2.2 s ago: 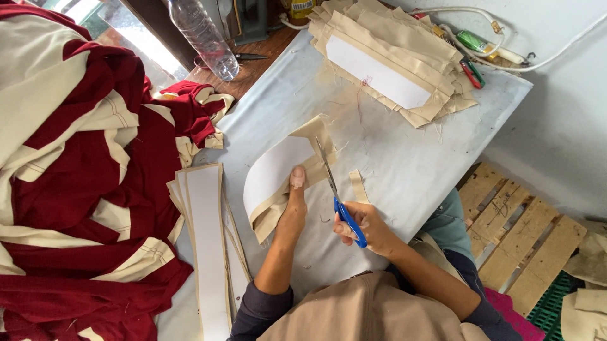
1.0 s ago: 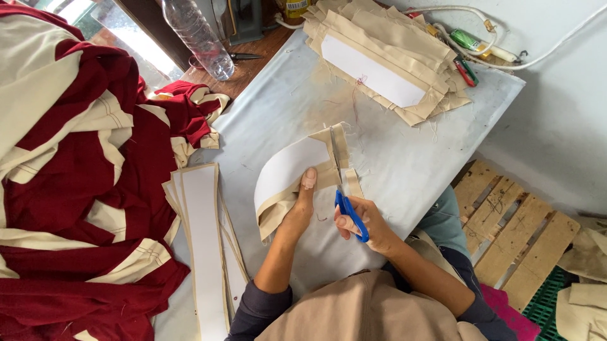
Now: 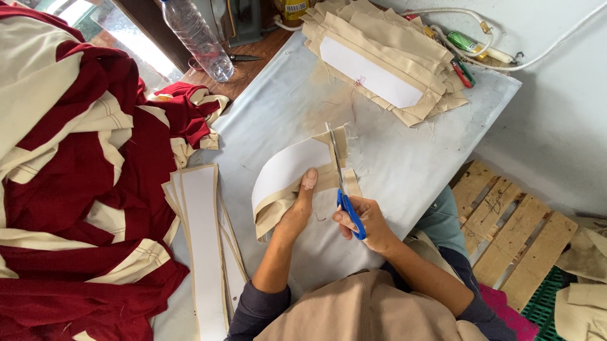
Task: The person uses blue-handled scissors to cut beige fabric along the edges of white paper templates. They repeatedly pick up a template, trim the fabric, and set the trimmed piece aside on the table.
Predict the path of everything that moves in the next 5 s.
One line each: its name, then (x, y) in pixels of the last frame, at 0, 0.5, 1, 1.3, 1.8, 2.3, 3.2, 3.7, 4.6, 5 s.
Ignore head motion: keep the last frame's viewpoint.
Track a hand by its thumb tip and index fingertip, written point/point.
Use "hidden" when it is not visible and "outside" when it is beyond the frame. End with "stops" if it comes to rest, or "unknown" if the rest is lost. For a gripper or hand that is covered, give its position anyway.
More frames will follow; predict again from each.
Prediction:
blue-handled scissors: (340, 188) (339, 189) (372, 160) (327, 188) (315, 199) (316, 197) (317, 199) (316, 200) (326, 210) (326, 206)
beige fabric piece with white template: (289, 173) (274, 170) (304, 171) (262, 164) (251, 166) (257, 166) (255, 167) (255, 167) (260, 169) (262, 169)
beige fabric scrap strip: (340, 143) (331, 172) stops
left hand: (311, 170)/(304, 158) (305, 158)/(283, 157) (343, 183)/(335, 173) (279, 166)/(270, 157) (266, 164)/(253, 154) (276, 166)/(263, 155) (272, 166)/(262, 154) (271, 167)/(259, 154) (278, 171)/(271, 157) (283, 171)/(274, 156)
right hand: (331, 215)/(338, 220) (330, 217)/(338, 221) (340, 178)/(346, 188) (314, 218)/(317, 210) (311, 232)/(313, 224) (311, 228)/(313, 224) (312, 226)/(322, 231) (311, 227)/(324, 234) (324, 238)/(333, 248) (323, 233)/(334, 245)

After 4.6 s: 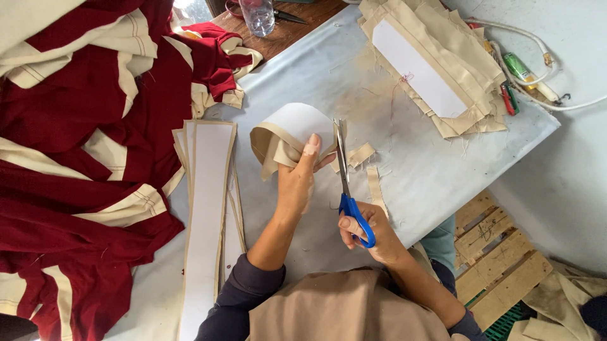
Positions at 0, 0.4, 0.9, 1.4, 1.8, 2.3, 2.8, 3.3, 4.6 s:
blue-handled scissors: (345, 189) (346, 186) (352, 198) (353, 201) (353, 200) (356, 205) (360, 200) (365, 204) (492, 216)
beige fabric piece with white template: (292, 130) (294, 131) (279, 122) (283, 123) (282, 121) (281, 127) (233, 128) (206, 219) (206, 203)
beige fabric scrap strip: (375, 188) (375, 188) (375, 188) (375, 188) (375, 188) (375, 188) (375, 188) (375, 188) (413, 196)
beige fabric scrap strip: (360, 154) (360, 154) (360, 154) (360, 154) (360, 154) (360, 154) (360, 154) (360, 154) (424, 190)
left hand: (314, 137)/(304, 121) (319, 138)/(308, 121) (301, 128)/(300, 121) (304, 127)/(304, 120) (301, 126)/(302, 120) (299, 140)/(297, 128) (251, 143)/(239, 123) (161, 263)/(134, 279) (405, 211)/(404, 186)
right hand: (337, 217)/(342, 229) (336, 212)/(344, 226) (349, 234)/(360, 235) (348, 231)/(362, 235) (348, 231)/(362, 235) (354, 240)/(365, 239) (360, 230)/(367, 236) (367, 234)/(374, 241) (466, 227)/(457, 241)

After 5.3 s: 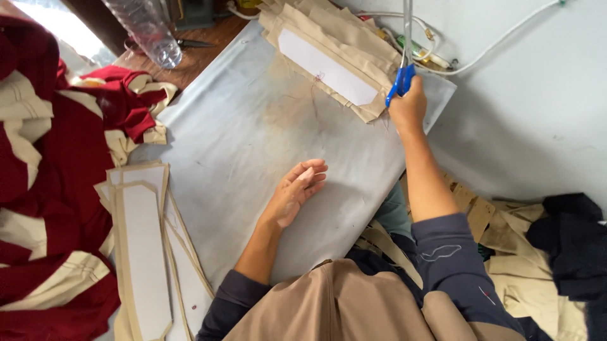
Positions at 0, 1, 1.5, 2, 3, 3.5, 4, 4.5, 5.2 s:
blue-handled scissors: (407, 59) (355, 108) (292, 198) (296, 195) (295, 198) (298, 209) (301, 204) (300, 206) (306, 201)
beige fabric piece with white template: (328, 66) (288, 172) (246, 167) (253, 168) (247, 167) (245, 169) (251, 174) (249, 174) (258, 176)
left hand: (310, 170)/(320, 161) (280, 189)/(306, 194) (237, 179)/(261, 155) (249, 181)/(273, 158) (241, 176)/(266, 154) (256, 176)/(238, 161) (266, 186)/(239, 163) (263, 188)/(236, 165) (275, 185)/(268, 173)
right hand: (392, 92)/(403, 85) (335, 166)/(332, 151) (292, 240)/(290, 229) (291, 231)/(291, 227) (288, 230)/(299, 238) (301, 247)/(301, 245) (300, 239)/(302, 241) (298, 239)/(308, 246) (302, 232)/(311, 243)

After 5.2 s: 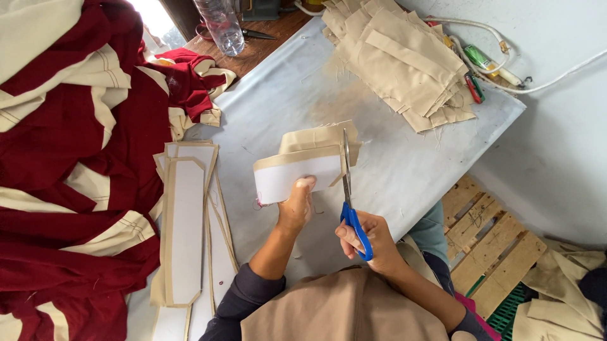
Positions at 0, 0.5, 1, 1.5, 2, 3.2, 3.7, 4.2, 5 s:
blue-handled scissors: (347, 198) (351, 195) (342, 211) (338, 211) (338, 220) stops
beige fabric piece with white template: (302, 166) (305, 168) (291, 146) (287, 147) (269, 146) stops
curled beige fabric scrap: hidden (359, 148) (330, 158) stops
left hand: (318, 177)/(313, 164) (316, 181)/(311, 164) (305, 158)/(292, 142) (309, 154)/(295, 135) (283, 145)/(282, 137) (281, 149)/(287, 137) (283, 149)/(286, 139) (289, 149)/(288, 140) (288, 147)/(288, 141)
right hand: (339, 228)/(345, 241) (339, 222)/(346, 237) (338, 245)/(340, 244) (334, 246)/(339, 248) (336, 256)/(343, 256) (339, 253)/(352, 255) (338, 251)/(352, 256) (338, 258)/(348, 258) (340, 254)/(354, 260)

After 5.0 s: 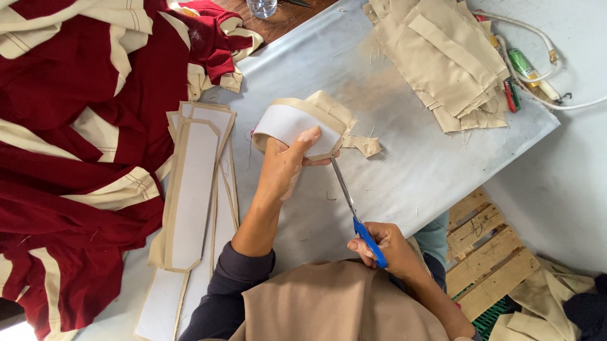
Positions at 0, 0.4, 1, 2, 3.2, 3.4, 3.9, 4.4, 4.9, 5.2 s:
blue-handled scissors: (354, 214) (409, 186) (402, 194) (450, 127) (352, 120) (398, 174) (368, 196) (355, 196) (355, 190) (353, 190)
beige fabric piece with white template: (300, 125) (342, 181) (353, 207) (362, 213) (272, 108) (268, 106) (297, 132) (300, 138) stops
curled beige fabric scrap: (364, 145) (364, 145) (364, 145) (364, 145) (348, 158) (380, 214) hidden hidden hidden hidden
left hand: (324, 126)/(319, 119) (347, 203)/(355, 186) (349, 142)/(339, 150) (377, 194)/(390, 179) (269, 111)/(271, 101) (273, 112)/(271, 100) (307, 143)/(291, 129) (315, 141)/(298, 124) (320, 139)/(305, 123) (314, 136)/(302, 120)
right hand: (349, 245)/(362, 252) (397, 217)/(375, 217) (361, 235)/(366, 227) (417, 162)/(419, 154) (355, 152)/(365, 149) (384, 212)/(384, 207) (357, 241)/(357, 225) (344, 236)/(346, 226) (345, 224)/(346, 221) (344, 225)/(347, 224)

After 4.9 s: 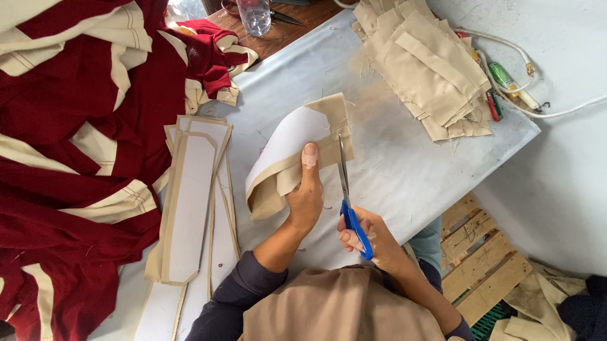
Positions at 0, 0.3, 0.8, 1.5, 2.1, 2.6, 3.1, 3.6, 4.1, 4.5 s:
blue-handled scissors: (346, 198) (344, 198) (347, 197) (352, 193) (358, 191) (353, 192) (352, 194) (352, 195) (354, 195) (354, 201)
beige fabric piece with white template: (294, 150) (290, 148) (297, 151) (306, 156) (319, 159) (317, 157) (314, 157) (316, 159) (314, 161) (301, 152)
left hand: (310, 148)/(295, 134) (303, 145)/(292, 131) (314, 148)/(301, 133) (327, 152)/(317, 135) (336, 160)/(304, 139) (333, 153)/(322, 136) (328, 156)/(317, 137) (331, 156)/(320, 138) (337, 159)/(322, 141) (326, 151)/(323, 137)
right hand: (337, 232)/(338, 229) (336, 232)/(339, 232) (334, 231)/(339, 231) (340, 224)/(341, 227) (346, 229)/(346, 224) (338, 223)/(343, 227) (337, 224)/(346, 230) (337, 224)/(345, 230) (338, 225)/(346, 232) (340, 236)/(348, 240)

